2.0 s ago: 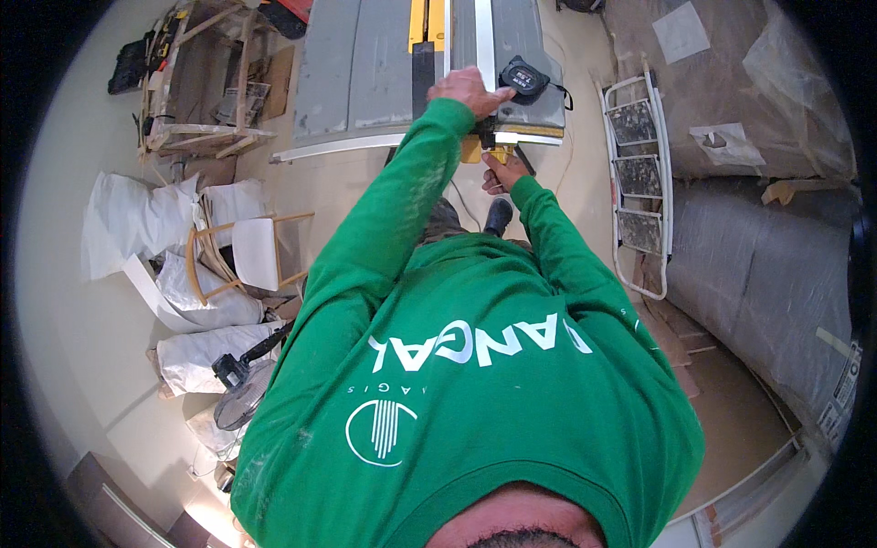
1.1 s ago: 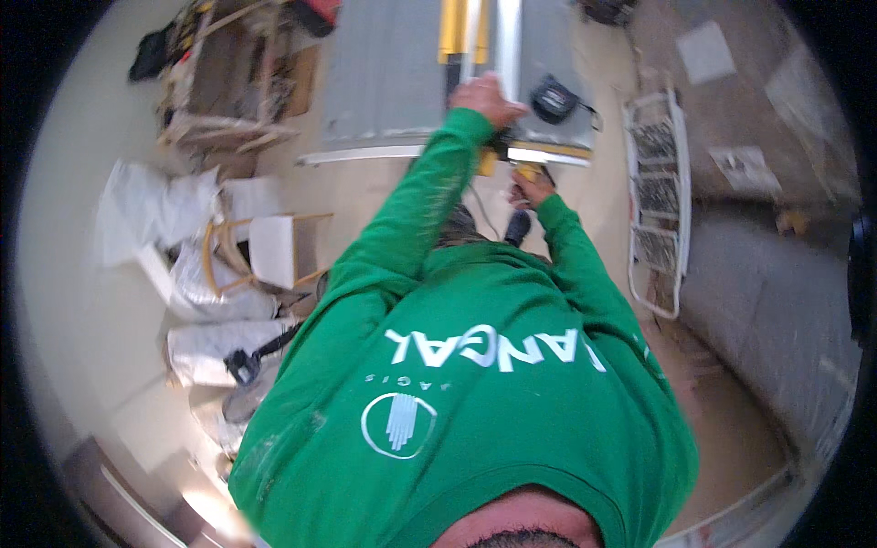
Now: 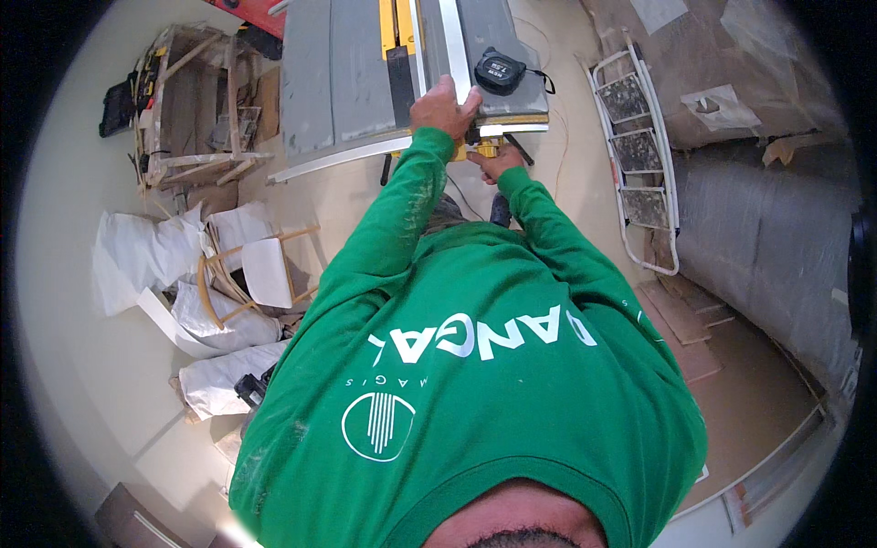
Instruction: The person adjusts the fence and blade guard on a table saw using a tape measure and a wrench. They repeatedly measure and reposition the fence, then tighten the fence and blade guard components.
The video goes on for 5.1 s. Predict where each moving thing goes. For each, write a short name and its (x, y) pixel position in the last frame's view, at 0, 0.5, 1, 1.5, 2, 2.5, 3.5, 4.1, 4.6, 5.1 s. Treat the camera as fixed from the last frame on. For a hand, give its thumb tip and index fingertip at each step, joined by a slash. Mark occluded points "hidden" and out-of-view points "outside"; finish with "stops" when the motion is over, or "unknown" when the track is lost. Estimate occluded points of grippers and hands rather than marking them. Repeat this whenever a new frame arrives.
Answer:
silver table saw rip fence: (452, 30) (453, 31) (453, 38) (452, 34) (451, 33) (451, 32) (451, 13) (463, 3) (482, 36) (469, 39)
left hand: (479, 92)/(447, 95) (481, 92)/(449, 94) (457, 147)/(449, 123) (461, 149)/(448, 119) (461, 148)/(444, 118) (461, 150)/(445, 117) (449, 186)/(447, 184) (429, 195)/(427, 194) (375, 190)/(378, 190) (396, 236)/(397, 238)
right hand: (470, 155)/(482, 163) (472, 150)/(472, 155) (468, 156)/(470, 162) (476, 158)/(477, 159) (478, 157)/(478, 159) (472, 155)/(475, 161) (470, 102)/(490, 97) (466, 94)/(498, 99) (506, 159)/(520, 159) (474, 157)/(474, 157)

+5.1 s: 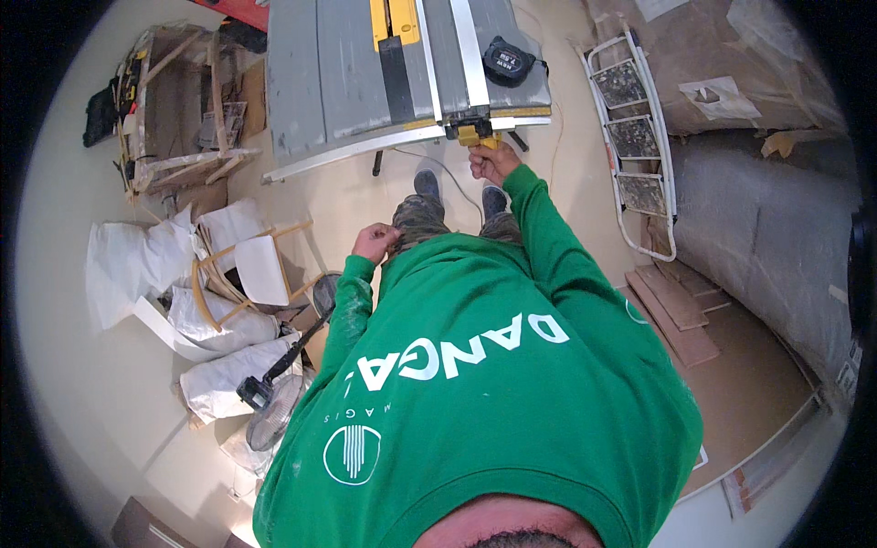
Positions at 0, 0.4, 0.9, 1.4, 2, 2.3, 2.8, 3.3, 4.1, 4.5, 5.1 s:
silver table saw rip fence: (465, 27) (450, 1) stops
black tape measure: (507, 62) (507, 62) (496, 47) (584, 79) (442, 186) (400, 193) (376, 208) (388, 280) (432, 445) (448, 386) (467, 230)
left hand: (393, 232)/(394, 234) (409, 244)/(406, 244) (536, 64)/(541, 47) (579, 109)/(592, 64) (447, 223)/(467, 153) (395, 226)/(423, 168) (370, 238)/(390, 192) (391, 267)/(392, 271) (427, 432)/(436, 457) (434, 387)/(440, 395) (481, 248)/(456, 197)
right hand: (471, 150)/(471, 149) (478, 157)/(481, 150) (463, 142)/(461, 143) (461, 142)/(460, 144) (484, 158)/(483, 160) (480, 155)/(485, 158) (496, 149)/(497, 156) (473, 111)/(473, 121) (443, 129)/(445, 139) (469, 112)/(469, 120) (470, 143)/(476, 145)

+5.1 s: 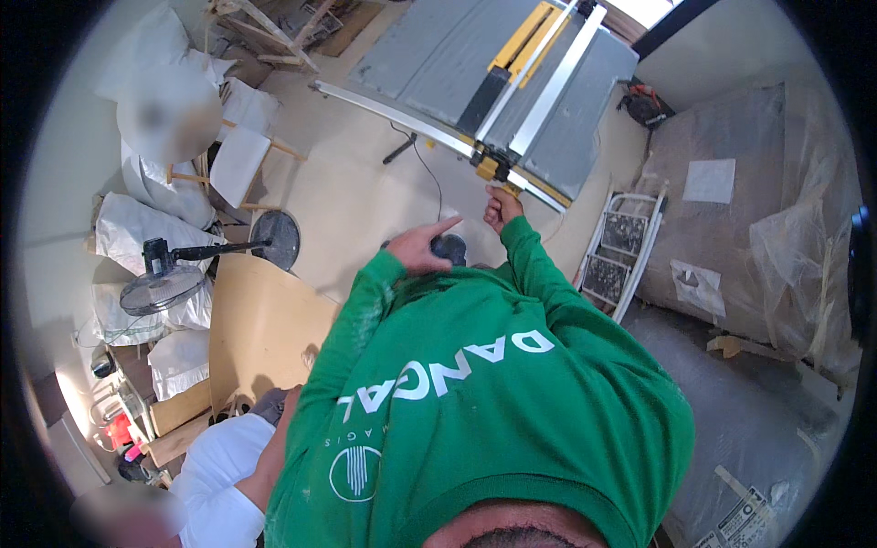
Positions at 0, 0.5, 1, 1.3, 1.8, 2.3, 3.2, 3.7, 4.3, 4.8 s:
black tape measure: (444, 248) (418, 299) (401, 334) (394, 350) (368, 329) (369, 303) (370, 316) (376, 313) stops
left hand: (445, 268)/(454, 217) (507, 231)/(509, 176) (398, 281)/(387, 279) (384, 338)/(378, 339) (377, 321)/(373, 322) (376, 285)/(377, 292) (376, 301)/(377, 304) (380, 300)/(380, 300) (386, 296)/(387, 295) (386, 295)/(386, 296)
right hand: (490, 188)/(493, 194) (498, 188)/(491, 191) (509, 175)/(500, 179) (511, 184)/(505, 187) (493, 226)/(490, 225) (507, 160)/(506, 175) (537, 98)/(570, 86) stops

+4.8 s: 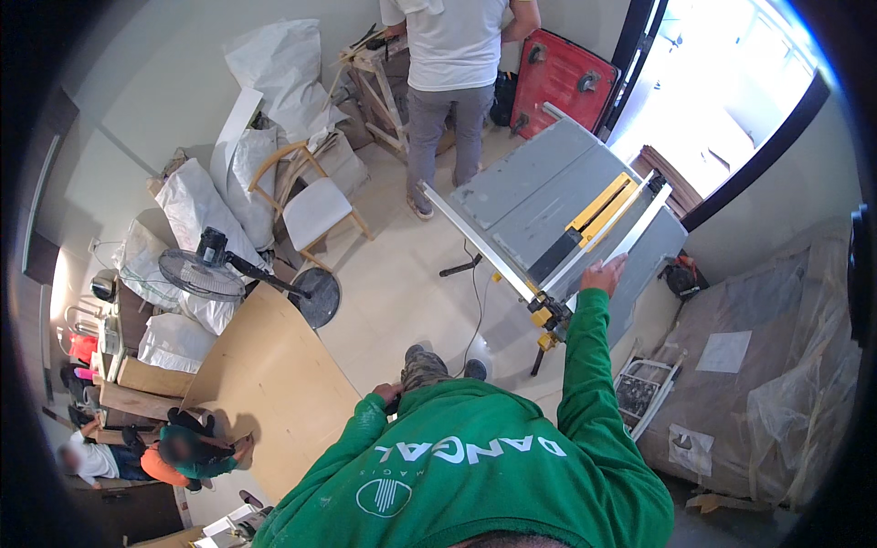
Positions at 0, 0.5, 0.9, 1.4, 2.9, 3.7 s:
right hand: (600, 261)/(627, 255) (600, 261)/(628, 254) (597, 261)/(618, 251) (594, 259)/(624, 254) (611, 289)/(608, 280) (590, 317)/(588, 313)

